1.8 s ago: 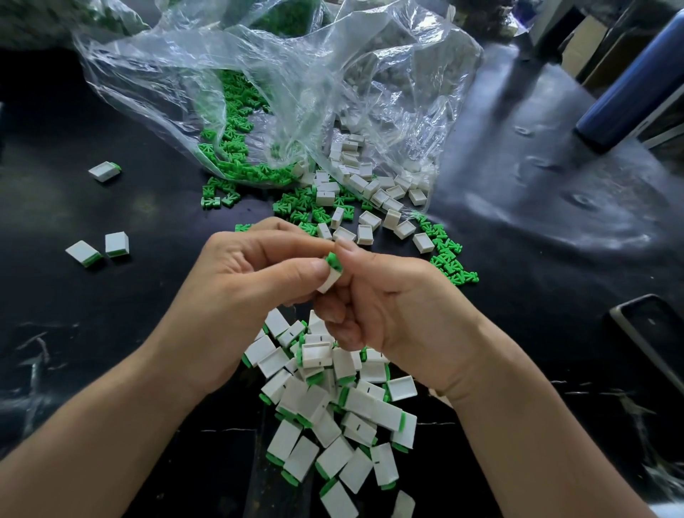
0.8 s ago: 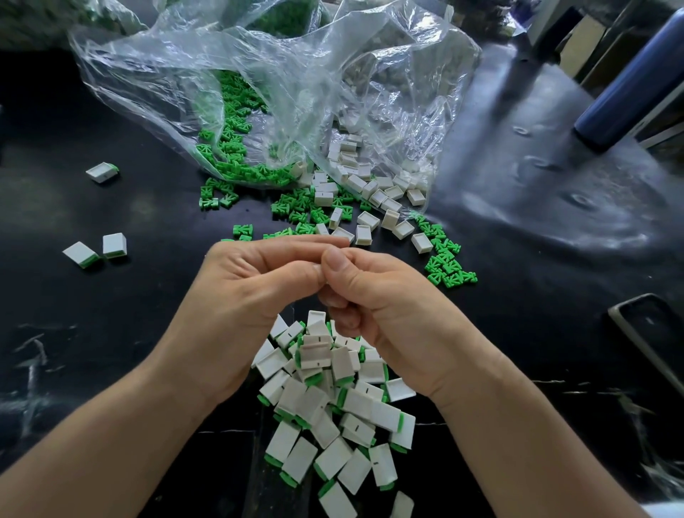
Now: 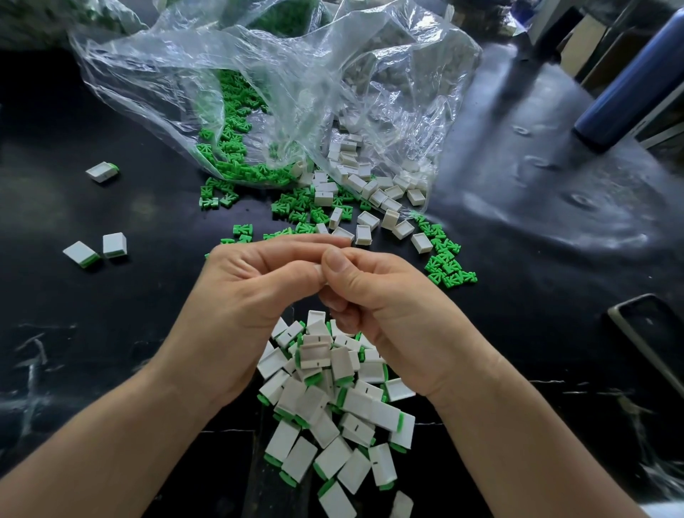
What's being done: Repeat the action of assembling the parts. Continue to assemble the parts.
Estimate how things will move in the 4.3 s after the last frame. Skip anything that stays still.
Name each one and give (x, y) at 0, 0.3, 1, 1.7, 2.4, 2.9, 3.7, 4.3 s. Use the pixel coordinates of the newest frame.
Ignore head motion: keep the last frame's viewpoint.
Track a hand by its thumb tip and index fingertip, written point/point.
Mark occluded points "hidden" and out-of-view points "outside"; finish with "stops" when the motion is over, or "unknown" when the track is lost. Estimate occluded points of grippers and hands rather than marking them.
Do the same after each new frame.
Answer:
white housing with green insert: (325, 280) (324, 280) (326, 274) (328, 268) (312, 337) hidden hidden hidden
white plastic housing: (363, 235) (363, 235) (363, 235) (363, 235) (363, 235) (363, 235) (353, 241) (314, 255)
left hand: (328, 273)/(358, 259) (327, 274)/(360, 255) (319, 303)/(351, 290) (326, 270)/(357, 247) (282, 242)/(307, 233) (285, 232)/(310, 235) (313, 261)/(320, 237) (321, 264)/(323, 252)
right hand: (316, 256)/(292, 282) (313, 260)/(284, 279) (310, 288)/(312, 320) (329, 244)/(293, 267) (294, 339)/(294, 336) (306, 301)/(309, 309) (348, 230)/(339, 238) (333, 243)/(319, 240)

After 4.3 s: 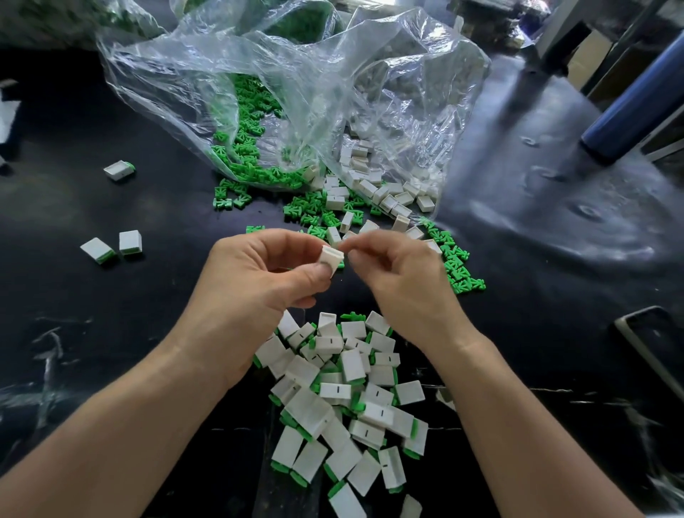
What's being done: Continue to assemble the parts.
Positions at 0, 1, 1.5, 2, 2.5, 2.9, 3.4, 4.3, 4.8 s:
white plastic housing: (331, 257) (326, 260) (331, 265) (336, 267) (336, 266) (338, 274) (339, 266) (350, 276) hidden
green plastic clip: hidden (371, 261) (370, 243) (349, 258) (344, 258) (343, 270) (347, 262) (354, 269) hidden
left hand: (335, 267)/(338, 255) (332, 269)/(331, 255) (336, 271)/(344, 252) (346, 277)/(353, 266) (350, 280)/(352, 268) (356, 281)/(358, 274) (360, 281)/(360, 258) (362, 295)/(368, 284) (367, 298)/(365, 278)
right hand: (346, 246)/(332, 243) (347, 264)/(351, 254) (365, 240)/(355, 226) (346, 247)/(336, 238) (334, 250)/(332, 243) (333, 267)/(332, 259) (343, 243)/(333, 252) (359, 248)/(312, 314) (324, 249)/(309, 311)

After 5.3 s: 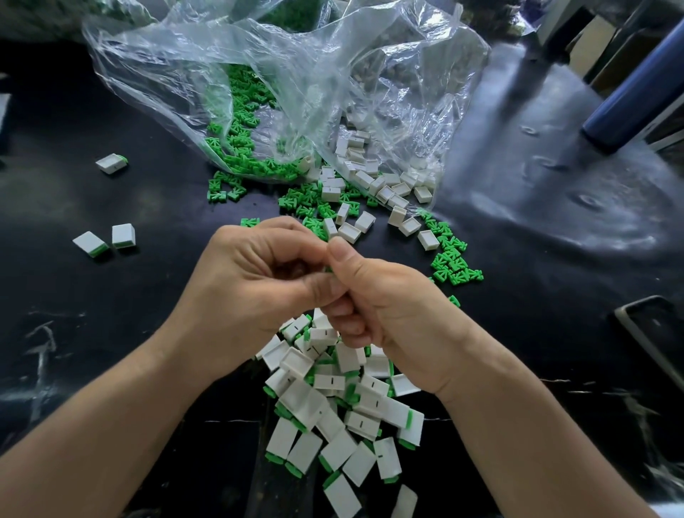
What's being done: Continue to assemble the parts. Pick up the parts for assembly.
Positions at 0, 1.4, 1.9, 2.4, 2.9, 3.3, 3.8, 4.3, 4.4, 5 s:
white plastic housing: hidden (329, 259) (330, 278) (327, 280) (325, 279) (327, 272) (337, 312) hidden hidden hidden
green plastic clip: hidden (334, 254) (333, 263) (332, 260) (330, 258) (329, 256) (355, 305) hidden hidden hidden
left hand: (345, 290)/(354, 276) (352, 286)/(356, 262) (325, 275)/(360, 266) (326, 281)/(359, 273) (323, 283)/(359, 273) (327, 273)/(362, 276) (361, 302)/(364, 299) (363, 271)/(362, 291) (349, 264)/(347, 277) (321, 251)/(325, 234)
right hand: (323, 239)/(327, 293) (320, 245)/(281, 280) (325, 253)/(290, 295) (318, 251)/(275, 256) (314, 252)/(279, 266) (329, 225)/(288, 287) (380, 223)/(384, 245) (364, 242)/(354, 227) (355, 244)/(344, 219) (343, 233)/(349, 232)

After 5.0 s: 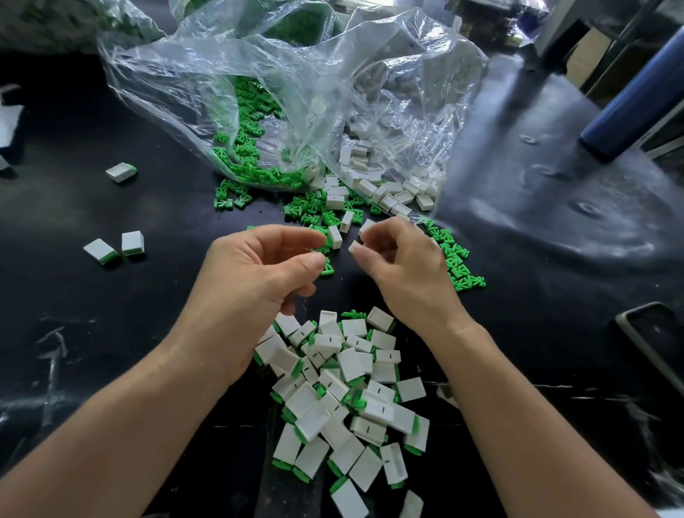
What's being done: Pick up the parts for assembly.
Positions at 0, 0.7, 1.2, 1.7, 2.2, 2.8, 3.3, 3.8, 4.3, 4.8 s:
white plastic housing: (355, 248) (313, 249) (320, 253) (329, 260) (337, 268) (337, 280) (350, 270) (351, 269) hidden hidden
green plastic clip: (326, 269) (331, 269) (358, 256) (346, 249) (341, 264) (339, 276) (367, 265) (357, 260) (345, 263) (341, 267)
left hand: (327, 258)/(332, 242) (331, 261)/(325, 243) (325, 256)/(329, 238) (332, 270)/(342, 246) (345, 278)/(350, 274) (347, 292)/(352, 290) (367, 293)/(371, 261) (377, 288)/(377, 245) (365, 286)/(367, 264) (358, 286)/(373, 275)
right hand: (348, 240)/(354, 239) (316, 270)/(311, 242) (355, 236)/(345, 233) (344, 245)/(343, 240) (338, 260)/(328, 261) (340, 275)/(330, 274) (367, 223)/(330, 285) (362, 232)/(324, 307) (352, 239)/(320, 307) (332, 234)/(294, 289)

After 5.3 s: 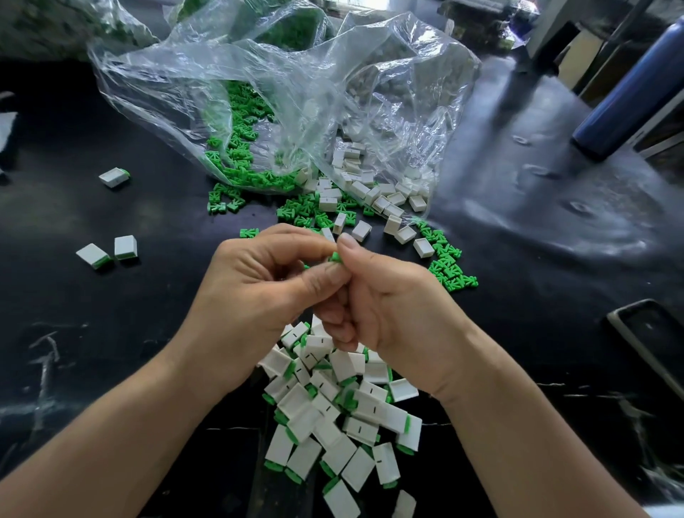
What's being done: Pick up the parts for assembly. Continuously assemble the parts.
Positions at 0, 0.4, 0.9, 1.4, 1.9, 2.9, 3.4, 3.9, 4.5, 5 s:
white plastic housing: hidden (337, 275) (333, 276) (331, 281) (328, 284) (335, 283) (334, 339) hidden hidden hidden
green plastic clip: (335, 257) (342, 263) (335, 261) hidden hidden (334, 289) hidden hidden hidden hidden
white plastic housing: (423, 248) (423, 248) (423, 248) (423, 248) (423, 248) (423, 248) (423, 248) (423, 248) (415, 250) (316, 266)
left hand: (350, 281)/(362, 274) (341, 281)/(361, 259) (328, 267)/(365, 270) (327, 276)/(358, 268) (323, 280)/(355, 275) (305, 254)/(326, 235) (273, 244)/(293, 228) (285, 252)/(303, 236) (289, 253)/(310, 240) (330, 261)/(336, 251)
right hand: (329, 233)/(296, 288) (330, 233)/(301, 286) (332, 241)/(306, 307) (319, 251)/(319, 299) (317, 255)/(318, 301) (319, 268)/(322, 279) (299, 312)/(306, 326) (415, 235)/(427, 217) (414, 242)/(412, 227) (321, 273)/(331, 243)

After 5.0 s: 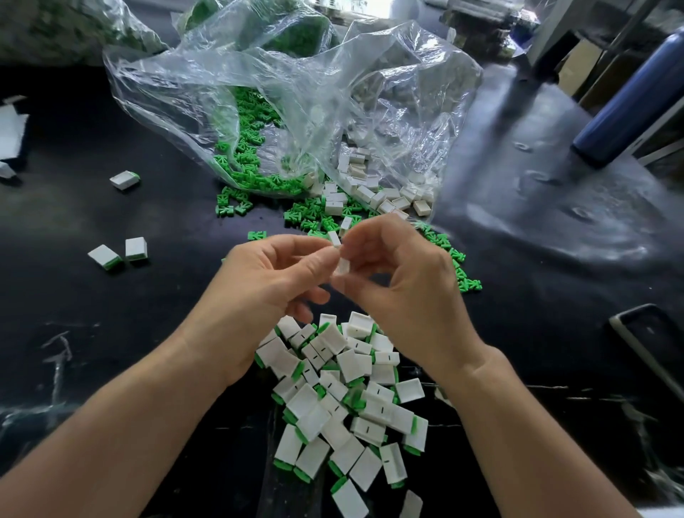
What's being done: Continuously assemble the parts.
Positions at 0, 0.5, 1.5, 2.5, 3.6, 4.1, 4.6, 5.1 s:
white plastic housing: (341, 266) (328, 271) (334, 268) (346, 278) (346, 272) (352, 267) hidden hidden
green plastic clip: hidden hidden (360, 256) (352, 275) (353, 265) (353, 257) (352, 260) hidden
left hand: (339, 263)/(343, 254) (328, 270)/(338, 259) (336, 282)/(345, 263) (356, 293)/(353, 284) (354, 285)/(351, 271) (363, 283)/(354, 254) (361, 282)/(374, 241) (360, 281)/(373, 241)
right hand: (329, 275)/(339, 247) (415, 272)/(425, 275) (357, 258)/(354, 247) (346, 273)/(349, 270) (357, 245)/(341, 259) (357, 227)/(306, 299) (351, 222)/(321, 302) (331, 239)/(309, 286)

